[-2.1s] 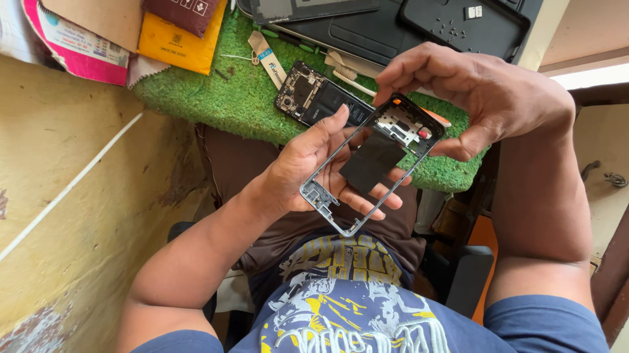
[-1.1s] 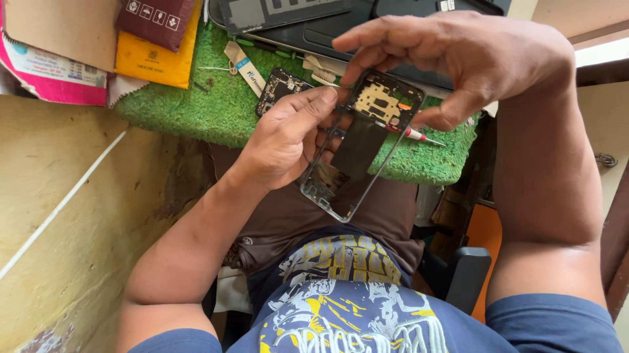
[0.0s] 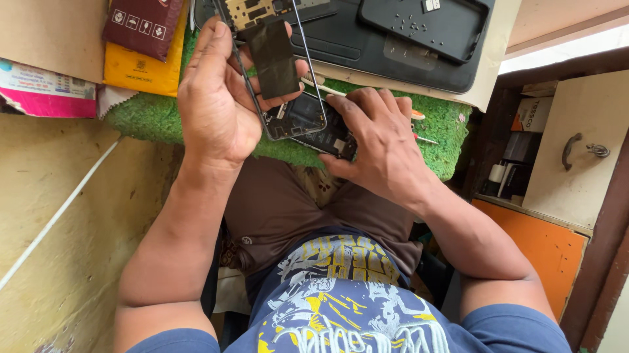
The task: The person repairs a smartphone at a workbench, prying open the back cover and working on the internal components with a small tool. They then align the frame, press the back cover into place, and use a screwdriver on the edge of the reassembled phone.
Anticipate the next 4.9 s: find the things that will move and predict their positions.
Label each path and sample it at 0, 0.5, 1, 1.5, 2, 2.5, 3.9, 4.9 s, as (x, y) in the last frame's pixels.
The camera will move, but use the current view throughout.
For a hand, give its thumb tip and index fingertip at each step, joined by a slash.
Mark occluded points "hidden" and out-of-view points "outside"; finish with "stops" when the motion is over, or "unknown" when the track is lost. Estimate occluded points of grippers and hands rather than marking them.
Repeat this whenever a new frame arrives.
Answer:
hollow blue-grey phone frame: (272, 57) (265, 58) (291, 65) (339, 97) (339, 101) (344, 97) (349, 104) (365, 126)
phone body with black screen: (316, 124) (321, 101) (439, 64) (389, 84) (346, 96) (343, 95) (348, 103) (366, 125)
left hand: (216, 28)/(248, 18) (192, 28)/(232, 3) (235, 44)/(264, 26) (299, 81)/(318, 68) (301, 89)/(314, 73) (305, 89)/(317, 68) (328, 95)/(323, 56) (337, 100)/(338, 87)
right hand: (329, 160)/(331, 95) (357, 113)/(347, 92) (466, 96)/(466, 79) (415, 129)/(425, 89) (375, 140)/(389, 90) (369, 138)/(382, 90) (374, 142)/(385, 95) (397, 134)/(395, 118)

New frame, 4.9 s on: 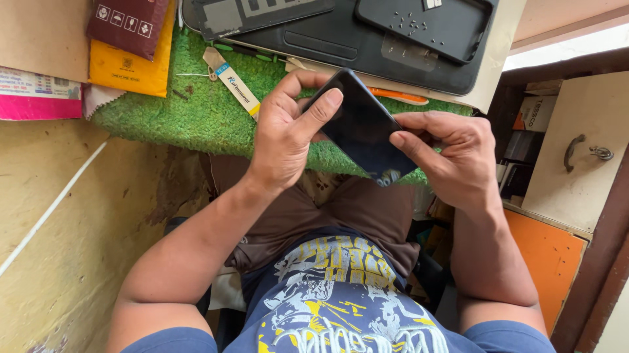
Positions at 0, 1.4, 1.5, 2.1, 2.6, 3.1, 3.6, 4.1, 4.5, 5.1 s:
hollow blue-grey phone frame: (362, 127) (367, 120) (366, 121) (368, 121) (366, 110) (382, 108) (414, 121) (413, 130) (400, 125) (385, 124)
phone body with black screen: (362, 127) (369, 127) (369, 127) (370, 127) (367, 115) (381, 117) (414, 123) (413, 133) (400, 127) (385, 126)
left hand: (333, 100)/(334, 86) (348, 123)/(348, 106) (347, 122)/(349, 105) (352, 122)/(350, 91) (344, 109)/(343, 87) (362, 115)/(363, 95) (385, 132)/(393, 104) (372, 138)/(393, 115) (377, 135)/(383, 115) (373, 134)/(370, 115)
right hand: (394, 136)/(393, 120) (392, 127)/(391, 109) (394, 128)/(393, 111) (397, 127)/(401, 109) (396, 127)/(405, 108) (398, 131)/(415, 110) (433, 129)/(451, 114) (408, 136)/(424, 117) (412, 124)/(424, 122) (404, 129)/(414, 118)

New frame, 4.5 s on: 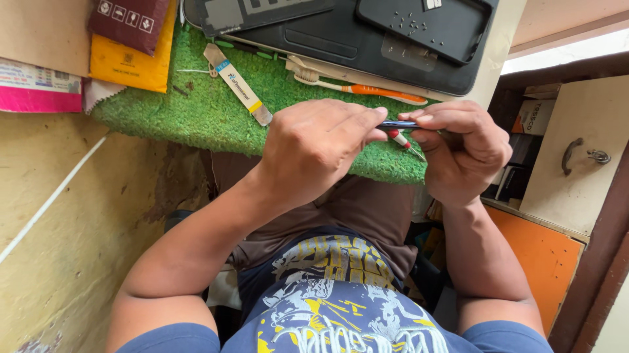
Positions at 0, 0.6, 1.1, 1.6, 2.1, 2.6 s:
hollow blue-grey phone frame: (399, 125) (384, 123) (384, 127) (385, 125) (397, 120) (387, 142)
phone body with black screen: (399, 126) (384, 125) (384, 134) (385, 133) (395, 129) (387, 146)
left hand: (376, 134)/(382, 114) (372, 133)/(370, 114) (368, 131)/(367, 115) (360, 128)/(362, 109) (363, 135)/(365, 104) (362, 150)/(369, 127)
right hand: (412, 124)/(423, 122) (403, 129)/(413, 118) (412, 128)/(425, 121) (424, 125)/(435, 118) (448, 129)/(453, 116) (402, 156)/(416, 123)

